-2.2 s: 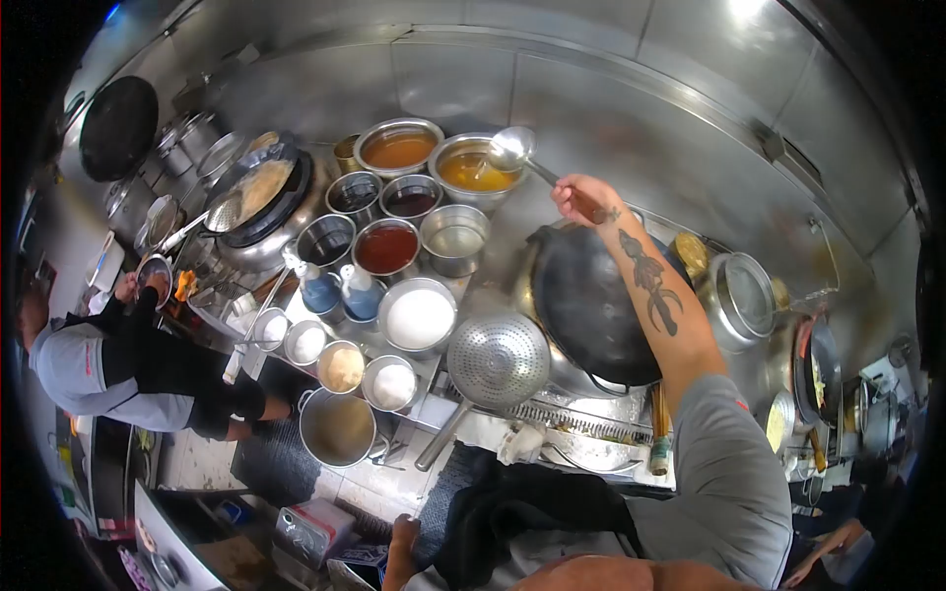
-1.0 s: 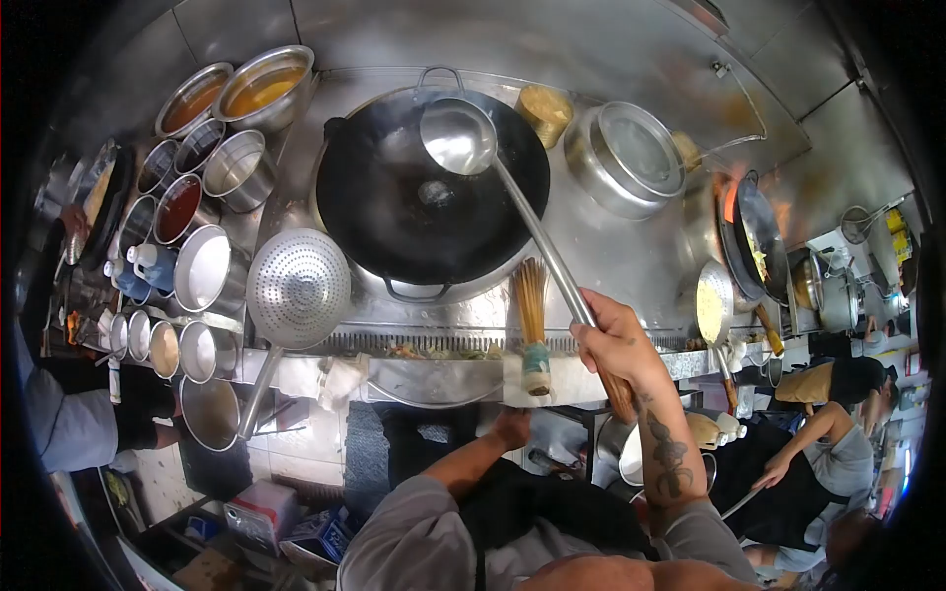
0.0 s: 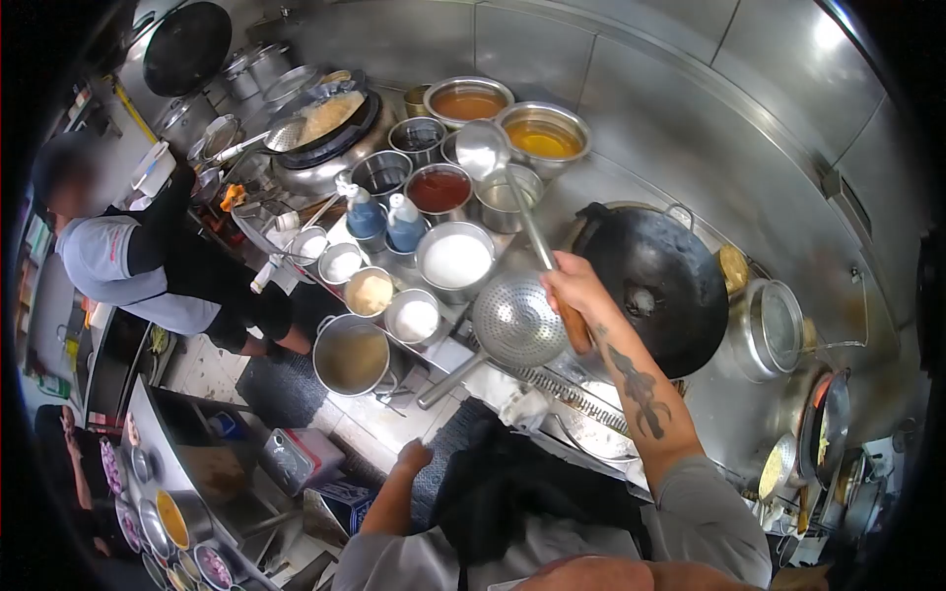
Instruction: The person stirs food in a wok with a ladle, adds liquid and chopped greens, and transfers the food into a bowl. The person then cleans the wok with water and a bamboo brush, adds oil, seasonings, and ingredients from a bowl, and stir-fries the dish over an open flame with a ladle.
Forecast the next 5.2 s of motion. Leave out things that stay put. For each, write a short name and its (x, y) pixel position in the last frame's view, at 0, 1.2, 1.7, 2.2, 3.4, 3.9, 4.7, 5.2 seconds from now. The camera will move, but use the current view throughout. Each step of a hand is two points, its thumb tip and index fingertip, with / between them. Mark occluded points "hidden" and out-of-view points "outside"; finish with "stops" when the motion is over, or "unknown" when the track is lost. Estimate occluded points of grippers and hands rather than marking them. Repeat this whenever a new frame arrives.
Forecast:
steel ladle with wooden handle: (528, 222) (477, 208) (495, 224) (644, 310) hidden hidden (690, 360) (680, 350)
small steel ingredient bowl: hidden hidden hidden hidden outside outside (312, 587) (427, 435)
left hand: (432, 452)/(423, 450) (393, 469)/(392, 468) (400, 479)/(399, 483) (419, 498)/(415, 501) outside outside outside (409, 469)/(404, 460)
right hand: (545, 279)/(542, 274) (499, 239)/(495, 240) (523, 250)/(510, 251) (673, 353)/(653, 347) (589, 418)/(587, 408) (545, 437)/(546, 432) (696, 396)/(698, 399) (678, 399)/(675, 396)

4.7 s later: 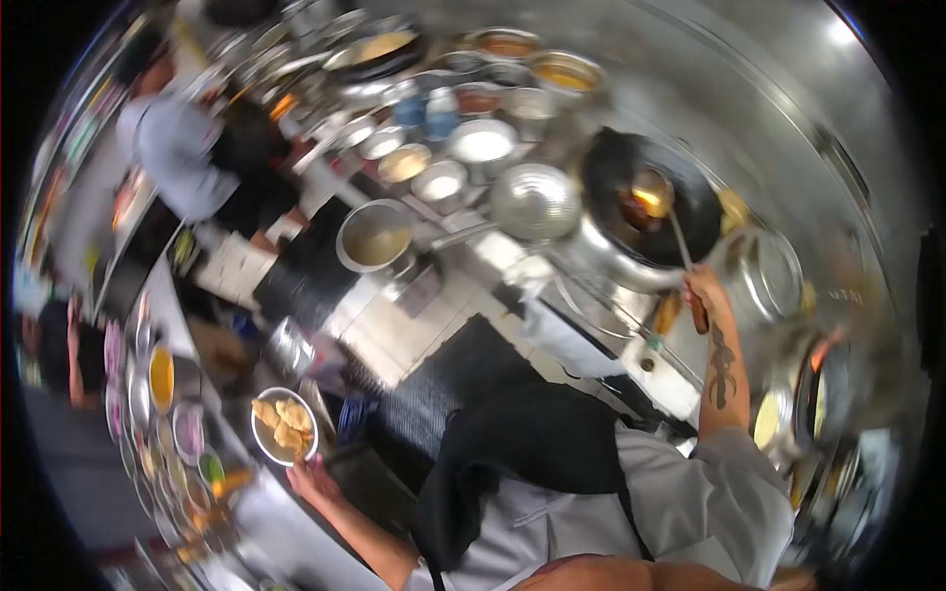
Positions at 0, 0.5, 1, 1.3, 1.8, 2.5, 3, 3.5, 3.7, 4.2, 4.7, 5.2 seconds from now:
steel ladle with wooden handle: (680, 241) (673, 238) (681, 242) (691, 237) (701, 230) (705, 230) (688, 249) (684, 220) (695, 239) (688, 211) (571, 172) (558, 183)
small steel ingredient bowl: (284, 426) (440, 233) (549, 161) (624, 153) (665, 163) (657, 159) (409, 229) (288, 534) (269, 538) hidden hidden hidden
left hand: (295, 458)/(291, 452) (416, 272)/(413, 264) (510, 183)/(513, 182) (591, 165)/(588, 170) (639, 178)/(640, 175) (630, 178)/(632, 173) (413, 268)/(413, 271) (305, 544)/(308, 536) (297, 467)/(306, 464) (476, 157)/(466, 144) (485, 163)/(480, 146) (484, 162)/(481, 154)
right hand: (688, 278)/(690, 281) (671, 283)/(669, 282) (678, 294)/(676, 286) (680, 286)/(678, 282) (684, 270)/(684, 270) (696, 279)/(693, 274) (683, 293)/(682, 285) (678, 272)/(678, 261) (686, 300)/(687, 292) (690, 262)/(682, 249) (581, 219)/(573, 214) (556, 227)/(553, 222)

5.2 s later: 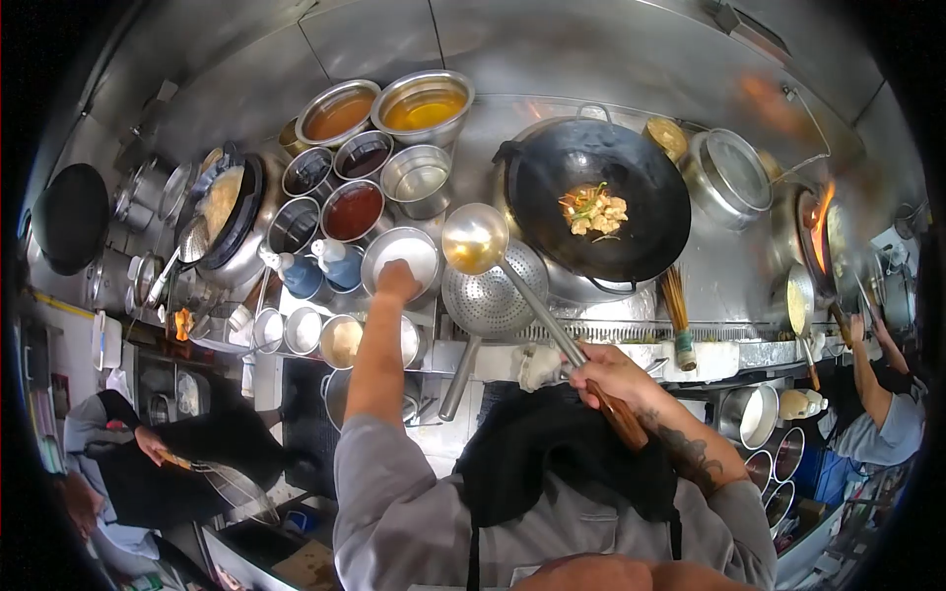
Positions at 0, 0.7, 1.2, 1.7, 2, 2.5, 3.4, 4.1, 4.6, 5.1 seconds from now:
steel ladle with wooden handle: (540, 312) (552, 316) (571, 311) (573, 308) (618, 286) (661, 252) (663, 266) (654, 264) (649, 272) (690, 280)
large black wok: (597, 199) (597, 199) (597, 199) (597, 199) (597, 199) (597, 199) (597, 199) (598, 196) (599, 198) (618, 213)
white cloth: (540, 365) (540, 365) (540, 365) (540, 365) (540, 365) (540, 365) (526, 334) (597, 286) (595, 283) (608, 303)
left hand: (415, 281)/(405, 272) (458, 241)/(456, 235) (412, 285)/(398, 274) (458, 241)/(457, 239) (475, 215)/(474, 211) (519, 320)/(512, 314) (544, 332)/(547, 327) (608, 272)/(605, 274) (610, 273)/(608, 274) (637, 311)/(640, 304)
right hand: (574, 376)/(562, 363) (589, 369)/(571, 362) (604, 365)/(588, 358) (608, 356)/(588, 348) (654, 330)/(630, 324) (669, 303)/(661, 295) (677, 306)/(676, 306) (668, 316)/(667, 297) (675, 330)/(676, 307) (726, 336)/(719, 306)

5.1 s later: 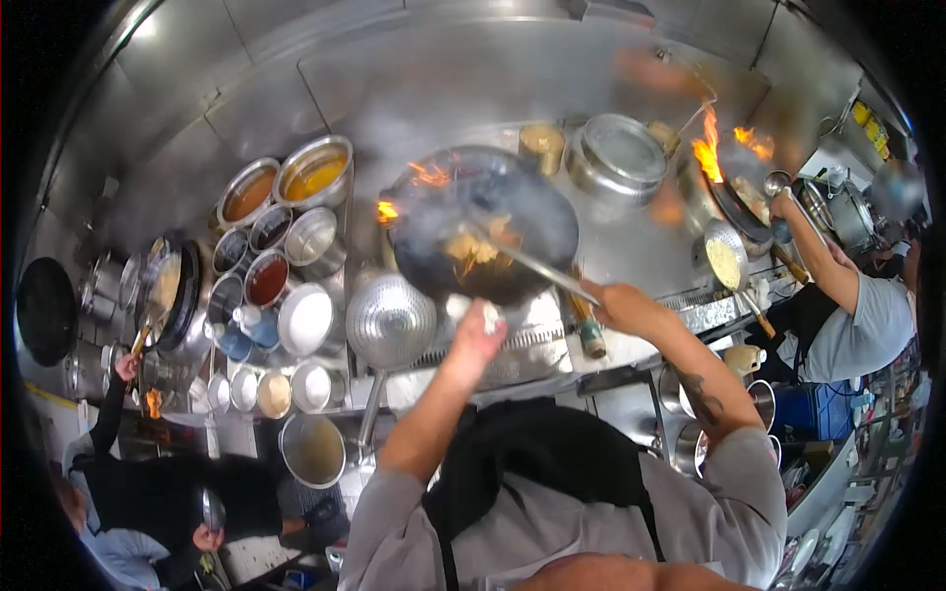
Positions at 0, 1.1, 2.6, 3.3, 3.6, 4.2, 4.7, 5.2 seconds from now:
steel ladle with wooden handle: (540, 269) (550, 260) (538, 275) (547, 264) (552, 284) (548, 246) (548, 282) (546, 251)
large black wok: (482, 228) (485, 232) (474, 228) (479, 232) (479, 235) (485, 254) (478, 235) (482, 248)
white cloth: (475, 312) (472, 325) (466, 311) (465, 318) (474, 328) (478, 370) (472, 328) (474, 348)
left hand: (497, 312)/(499, 305) (476, 317)/(481, 319) (475, 299)/(481, 298) (476, 307)/(479, 306) (482, 306)/(485, 305) (486, 345)/(490, 344) (481, 308)/(484, 307) (483, 335)/(487, 337)
right hand: (597, 311)/(581, 285) (604, 294)/(594, 275) (605, 311)/(585, 292) (611, 298)/(598, 278) (615, 317)/(598, 292) (606, 286)/(596, 271) (609, 310)/(597, 296) (599, 289)/(591, 274)

